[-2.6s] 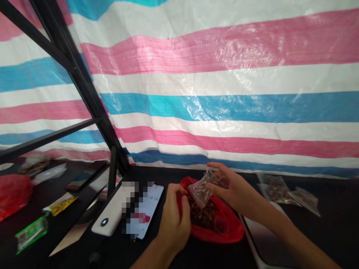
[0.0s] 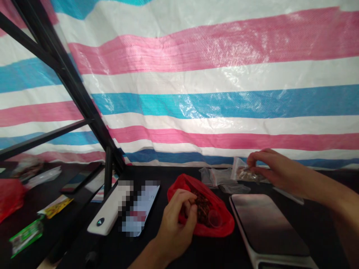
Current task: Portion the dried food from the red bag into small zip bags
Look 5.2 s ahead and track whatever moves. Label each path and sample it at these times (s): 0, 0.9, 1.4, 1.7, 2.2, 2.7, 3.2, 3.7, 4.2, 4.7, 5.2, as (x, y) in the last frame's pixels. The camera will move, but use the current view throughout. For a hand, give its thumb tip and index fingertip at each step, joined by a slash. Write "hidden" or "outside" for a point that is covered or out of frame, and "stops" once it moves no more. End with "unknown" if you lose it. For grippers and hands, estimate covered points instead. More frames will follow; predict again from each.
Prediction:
red plastic bag of dried food: (202, 207) (202, 207) (202, 207) (202, 207) (202, 207) (202, 207) (202, 207) (202, 207) (202, 207) (199, 210) (190, 210)
small clear zip bag: (247, 172) (192, 195) (191, 191) (191, 192) (191, 189) (193, 190) (191, 189) (188, 195) (190, 191) (195, 188) (188, 194)
left hand: (191, 205)/(197, 201) (195, 200)/(193, 206) (201, 205)/(195, 206) (198, 200)/(196, 203) (195, 194)/(192, 199) (195, 196)/(191, 201) (195, 193)/(192, 194) (193, 194)/(190, 200) (190, 195)/(188, 196) (172, 200)/(177, 182) (168, 198)/(172, 190)
right hand: (253, 167)/(249, 171) (199, 209)/(196, 206) (205, 207)/(203, 210) (202, 201)/(201, 205) (197, 200)/(196, 203) (197, 201)/(197, 203) (196, 194)/(195, 197) (197, 195)/(196, 200) (196, 182)/(194, 170) (197, 186)/(192, 169) (190, 190)/(184, 180)

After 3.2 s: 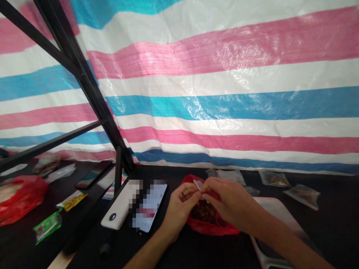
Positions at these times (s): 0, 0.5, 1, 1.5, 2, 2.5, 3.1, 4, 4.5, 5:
red plastic bag of dried food: (209, 208) (209, 208) (209, 208) (207, 209) (200, 208) (205, 208) (211, 209) (207, 207) (208, 207) (207, 203)
small clear zip bag: (201, 188) (197, 194) (198, 191) (203, 187) (194, 192) (194, 191) (200, 183) (225, 178) (232, 177) (232, 177)
left hand: (204, 193)/(200, 194) (202, 194)/(198, 199) (198, 194)/(196, 195) (180, 199)/(185, 182) (177, 196)/(181, 189) (201, 202)/(197, 185) (204, 202)/(197, 180) (179, 188)/(184, 182) (183, 197)/(187, 187) (190, 214)/(203, 212)
right hand: (204, 194)/(203, 196) (206, 194)/(204, 199) (204, 182)/(202, 170) (205, 186)/(200, 169) (199, 190)/(193, 179) (201, 186)/(195, 179) (217, 169)/(211, 161) unknown

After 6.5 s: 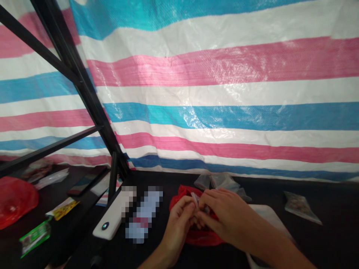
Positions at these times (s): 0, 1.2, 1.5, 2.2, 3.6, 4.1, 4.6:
small clear zip bag: (197, 205) (201, 192) (196, 197) (194, 203) (223, 187) stops
small clear zip bag: (301, 207) (301, 207) (301, 207) (301, 207) (299, 210) (251, 195) (251, 192)
left hand: (196, 203)/(197, 209) (187, 204)/(185, 199) (195, 210)/(187, 191) (199, 214)/(194, 196) (189, 209)/(197, 209) (202, 229)/(211, 230) (198, 225)/(208, 228)
right hand: (201, 213)/(202, 216) (201, 188)/(199, 178) (197, 201)/(190, 188) (201, 195)/(190, 187) (289, 203)/(294, 202) (256, 200)/(249, 194) (250, 194)/(257, 195)

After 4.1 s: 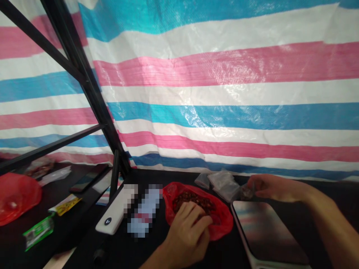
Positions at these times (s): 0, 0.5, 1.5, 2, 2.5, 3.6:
small clear zip bag: (250, 190) (249, 187) (214, 203) (204, 185) (198, 195) (238, 173)
left hand: (203, 222)/(211, 223) (199, 218)/(208, 221) (207, 204)/(205, 207) (192, 198)/(185, 182) (198, 206)/(196, 191) (184, 193)/(180, 180)
right hand: (255, 196)/(248, 190) (249, 189)/(255, 191) (213, 186)/(210, 190) (201, 192)/(195, 175) (199, 190)/(192, 178) (244, 168)/(239, 164)

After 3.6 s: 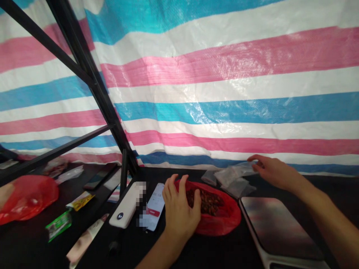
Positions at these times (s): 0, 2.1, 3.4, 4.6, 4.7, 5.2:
red plastic bag of dried food: (210, 208) (211, 215) (211, 212) stops
small clear zip bag: (245, 169) (254, 178) stops
left hand: (192, 189)/(187, 176) (211, 236)/(214, 188) (193, 191)/(184, 172) (194, 192)/(190, 178) (194, 193)/(191, 180) (189, 188)/(187, 181)
right hand: (251, 163)/(246, 159) (214, 196)/(210, 194) (235, 215)/(224, 213) (218, 205)/(205, 201) (223, 207)/(209, 202) (216, 215)/(202, 208)

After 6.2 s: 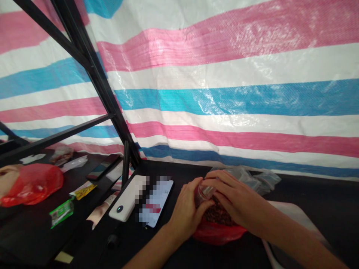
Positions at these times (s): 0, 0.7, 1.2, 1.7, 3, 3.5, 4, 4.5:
small clear zip bag: (201, 194) (197, 188) (186, 184) (182, 179) (182, 183) (181, 183) (180, 181) (195, 182)
small clear plastic cup: (207, 191) (214, 187) (215, 201) (209, 206) hidden (209, 210) (206, 204) (214, 184)
left hand: (208, 199)/(201, 178) (202, 189)/(197, 190) (190, 176)/(192, 184) (186, 174)/(188, 180) (188, 180)/(187, 185) (188, 177)/(187, 184) (184, 175)/(186, 182) (201, 187)/(198, 176)
right hand: (217, 189)/(199, 186) (218, 191)/(210, 186) (223, 206)/(211, 200) (210, 214)/(200, 204) unknown

